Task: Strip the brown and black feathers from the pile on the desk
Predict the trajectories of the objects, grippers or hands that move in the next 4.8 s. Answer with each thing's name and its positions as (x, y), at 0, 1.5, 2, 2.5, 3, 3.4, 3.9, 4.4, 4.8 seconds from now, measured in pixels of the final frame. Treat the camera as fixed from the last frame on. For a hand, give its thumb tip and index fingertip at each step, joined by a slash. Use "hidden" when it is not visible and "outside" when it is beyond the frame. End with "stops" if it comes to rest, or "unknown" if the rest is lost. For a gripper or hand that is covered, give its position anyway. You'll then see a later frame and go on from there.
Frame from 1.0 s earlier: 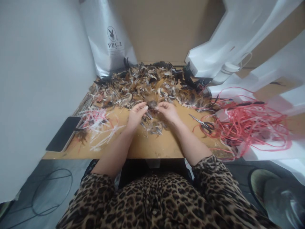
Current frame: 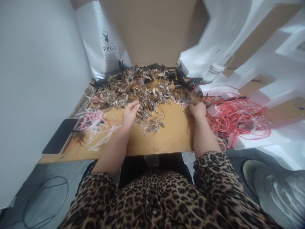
left hand: (140, 105)/(139, 103) (132, 103)/(131, 101) (130, 102)/(130, 101) (134, 103)/(134, 103) (139, 106)/(140, 106) (146, 110)/(144, 108) (146, 111)/(143, 109) (148, 114)/(143, 110) (145, 112)/(143, 112)

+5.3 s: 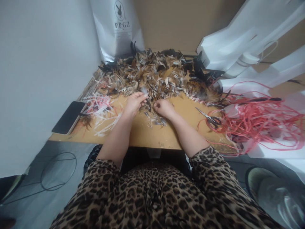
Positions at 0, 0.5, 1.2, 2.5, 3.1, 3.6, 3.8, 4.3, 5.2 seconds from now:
grey-brown feather bunch: (144, 91) (151, 94) (145, 91) (152, 95) (150, 93) (152, 94) (152, 94) (153, 95) (144, 89)
left hand: (149, 95)/(146, 97) (154, 100)/(152, 101) (149, 94)/(146, 96) (155, 102)/(155, 102) (153, 99)/(151, 99) (155, 100)/(154, 100) (154, 100)/(154, 100) (155, 102)/(155, 102) (148, 94)/(147, 96)
right hand: (156, 107)/(155, 109) (156, 99)/(156, 99) (153, 105)/(155, 107) (161, 93)/(162, 96) (161, 91)/(159, 94) (156, 97)/(158, 97) (155, 97)/(157, 98) (154, 98)/(156, 98) (160, 103)/(159, 104)

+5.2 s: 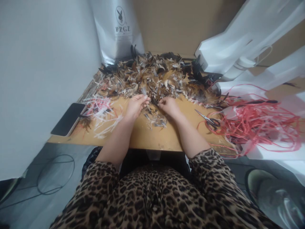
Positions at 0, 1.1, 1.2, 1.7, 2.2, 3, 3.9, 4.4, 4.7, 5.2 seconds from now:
grey-brown feather bunch: (144, 92) (151, 97) (151, 96) (153, 95) (154, 96) (155, 94) (140, 88) (146, 91) (150, 94) (152, 95)
left hand: (148, 96)/(147, 98) (154, 103)/(154, 103) (154, 102)/(153, 102) (155, 102)/(154, 102) (156, 104)/(155, 103) (154, 101)/(152, 102) (143, 93)/(142, 95) (149, 97)/(148, 99) (152, 101)/(152, 102) (153, 102)/(153, 102)
right hand: (159, 105)/(159, 106) (156, 100)/(157, 100) (156, 99)/(157, 100) (156, 99)/(157, 98) (155, 100)/(158, 101) (158, 96)/(160, 98) (149, 109)/(150, 110) (158, 99)/(160, 99) (155, 99)/(157, 99) (153, 99)/(155, 99)

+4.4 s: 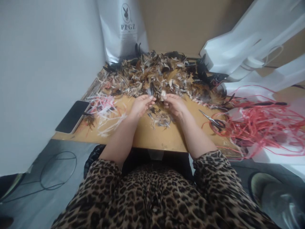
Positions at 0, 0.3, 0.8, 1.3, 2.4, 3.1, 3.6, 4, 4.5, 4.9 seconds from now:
grey-brown feather bunch: (151, 90) (155, 94) (157, 94) (157, 94) (159, 95) (144, 87) (142, 87) (145, 89) (150, 92) (151, 93)
left hand: (154, 97)/(153, 99) (157, 100)/(157, 101) (158, 101)/(158, 101) (157, 100)/(157, 101) (159, 100)/(158, 102) (148, 92)/(147, 94) (146, 91)/(144, 93) (148, 93)/(147, 95) (151, 98)/(151, 98) (151, 98)/(151, 98)
right hand: (163, 98)/(165, 99) (160, 98)/(162, 99) (158, 99)/(160, 99) (159, 97)/(160, 98) (161, 98)/(163, 99) (157, 104)/(157, 104) (154, 106)/(151, 106) (157, 103)/(155, 103) (161, 98)/(160, 98) (159, 97)/(159, 96)

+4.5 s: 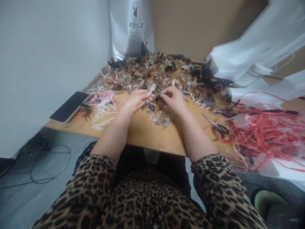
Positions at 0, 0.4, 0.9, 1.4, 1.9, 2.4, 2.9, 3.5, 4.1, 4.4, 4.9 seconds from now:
grey-brown feather bunch: (152, 88) (152, 89) (154, 89) (156, 91) (143, 80) (143, 82) (145, 83) (148, 84) (154, 90) (156, 91) (157, 91)
left hand: (152, 94)/(151, 94) (152, 94)/(151, 94) (155, 95)/(155, 96) (157, 97)/(156, 98) (146, 86)/(145, 88) (148, 86)/(145, 89) (148, 88)/(147, 90) (150, 90)/(149, 91) (154, 94)/(155, 95) (156, 96)/(155, 96) (157, 98)/(157, 98)
right hand: (162, 95)/(161, 95) (159, 93)/(160, 92) (156, 93)/(158, 95) (156, 93)/(159, 96) (154, 103)/(151, 102) (153, 99)/(151, 99) (157, 103)/(154, 101) (163, 94)/(164, 96) (155, 94)/(158, 96) (156, 96)/(159, 98) (157, 94)/(162, 96)

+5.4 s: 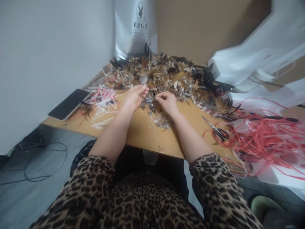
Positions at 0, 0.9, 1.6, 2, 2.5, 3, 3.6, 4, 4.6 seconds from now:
grey-brown feather bunch: (144, 80) (153, 87) (155, 90) (158, 91) (155, 88) (152, 86) (156, 91) (157, 91) (151, 84)
left hand: (148, 87)/(147, 88) (154, 93)/(154, 94) (156, 96)/(157, 95) (158, 97)/(159, 97) (156, 94)/(155, 97) (154, 93)/(153, 94) (158, 97)/(158, 97) (158, 98)/(158, 98) (154, 91)/(152, 93)
right hand: (156, 97)/(155, 98) (160, 95)/(167, 98) (159, 95)/(162, 95) (159, 94)/(164, 97) (162, 94)/(163, 97) (163, 106)/(163, 107) (159, 95)/(160, 95) (158, 94)/(160, 95) (156, 93)/(156, 93)

